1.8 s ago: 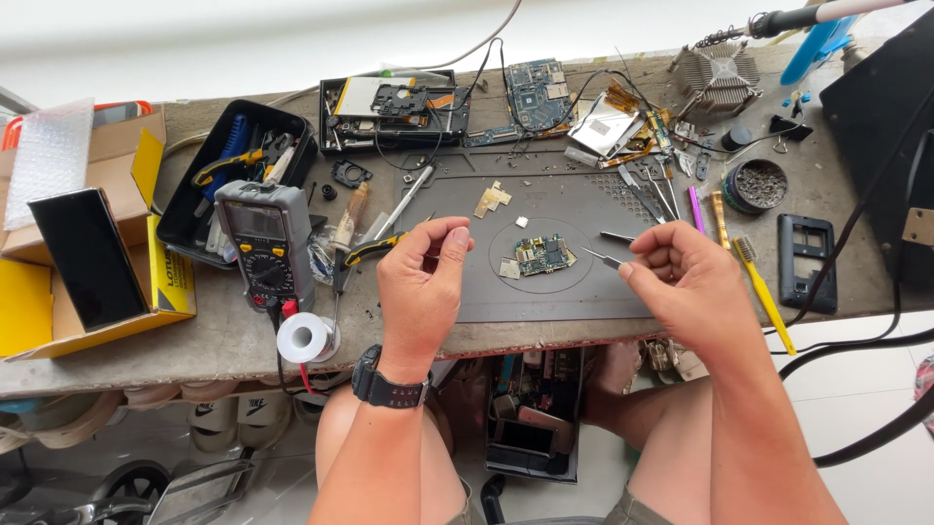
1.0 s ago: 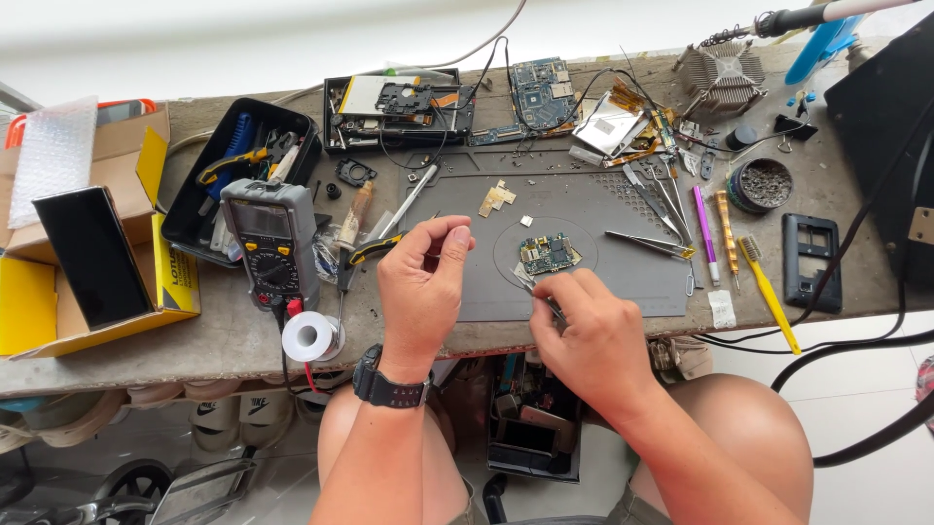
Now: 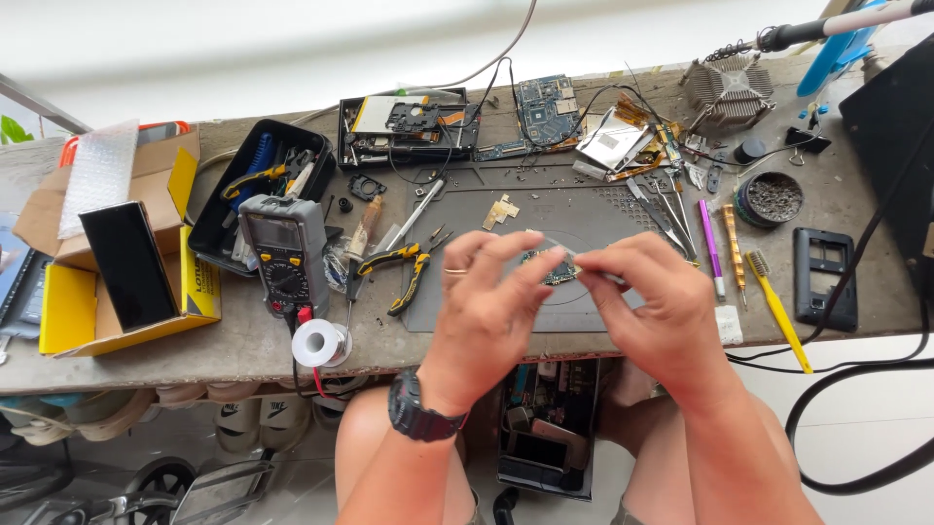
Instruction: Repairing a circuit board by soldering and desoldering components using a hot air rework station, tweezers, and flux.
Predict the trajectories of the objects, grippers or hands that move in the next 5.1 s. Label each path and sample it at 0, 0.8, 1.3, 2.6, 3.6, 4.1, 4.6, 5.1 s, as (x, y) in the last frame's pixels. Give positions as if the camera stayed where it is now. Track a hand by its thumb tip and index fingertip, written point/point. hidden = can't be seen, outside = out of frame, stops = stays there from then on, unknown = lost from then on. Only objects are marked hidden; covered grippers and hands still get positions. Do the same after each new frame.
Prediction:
metal tweezers: (581, 262) (459, 244) (467, 241) (510, 247) (488, 245) (479, 255) (479, 262) (479, 270)
left hand: (548, 280)/(562, 252) (484, 254)/(474, 236) (488, 250)/(482, 236) (515, 251)/(498, 239) (494, 254)/(481, 243) (473, 277)/(462, 285) (452, 266)/(444, 274) (239, 292)/(234, 279)
right hand: (588, 266)/(580, 262) (620, 254)/(617, 247) (610, 251)/(607, 241) outside outside (908, 330)/(914, 323) (540, 357)/(536, 347) (362, 245)/(351, 262)

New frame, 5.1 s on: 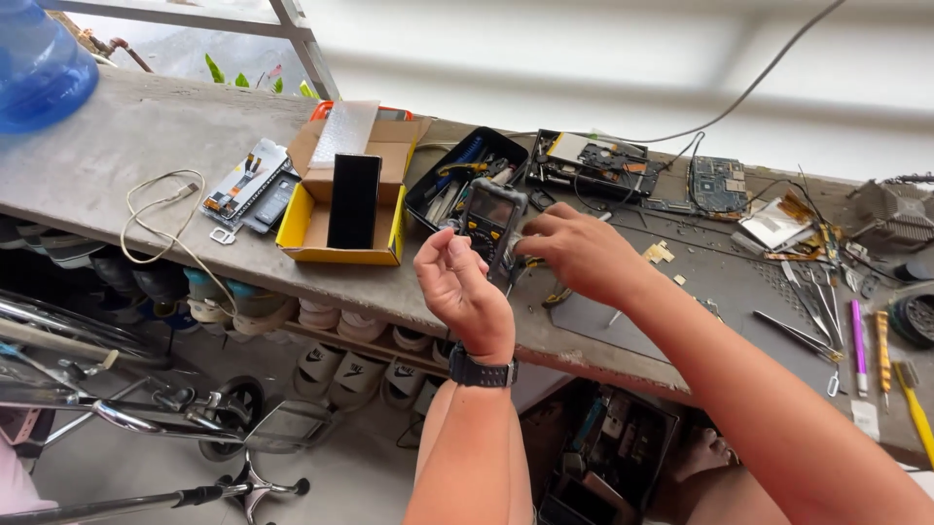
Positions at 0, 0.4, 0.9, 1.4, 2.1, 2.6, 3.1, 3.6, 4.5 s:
flux syringe with screwdriver plunger: (525, 252) (521, 264) (549, 239) (780, 272) (732, 302) (720, 306) (757, 309) (860, 325) (793, 312)
left hand: (453, 245)/(450, 235) (438, 237)/(440, 230) (440, 240)/(440, 231) (736, 365)/(745, 372) (722, 306)/(726, 317) (691, 292)/(697, 288) (724, 305)/(724, 285) (673, 294)/(663, 293) (728, 447)/(715, 458)
right hand: (539, 244)/(525, 254) (542, 240)/(528, 256) (577, 216)/(555, 230) (774, 276)/(801, 265) (748, 308)/(749, 304) (739, 316)/(752, 303) (819, 313)/(781, 280) (926, 306)/(892, 291) (822, 286)/(832, 258)

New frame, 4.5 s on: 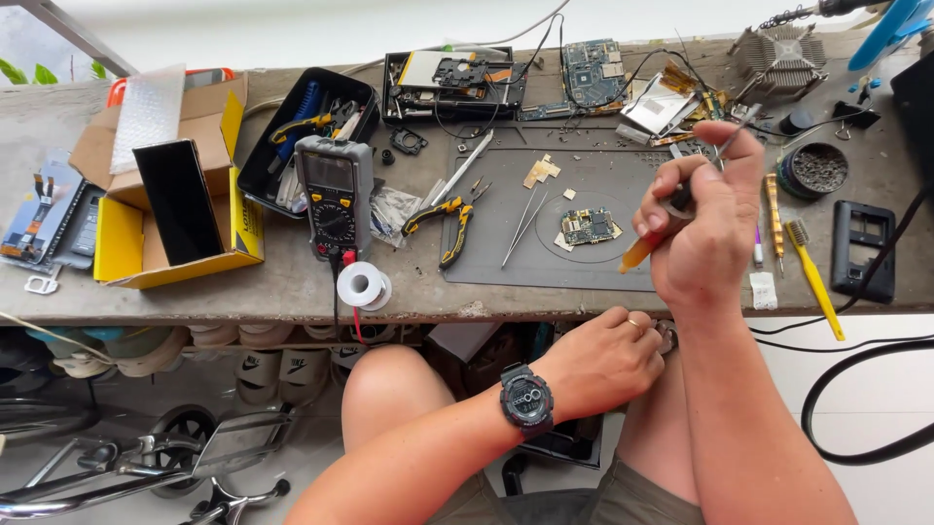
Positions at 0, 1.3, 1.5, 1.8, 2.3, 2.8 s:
flux syringe with screwdriver plunger: (674, 209) (615, 263) (514, 268) (488, 257) (504, 225) (501, 203)
left hand: (645, 356)/(636, 369) (579, 262)/(598, 281) (485, 254)/(513, 269) (447, 245)/(505, 268) (456, 237)/(497, 231) (479, 251)/(464, 236)
right hand: (697, 172)/(702, 138) (577, 237)/(566, 242) (504, 287)/(479, 275) (490, 277)/(458, 267) (491, 252)/(468, 253) (487, 226)/(479, 230)

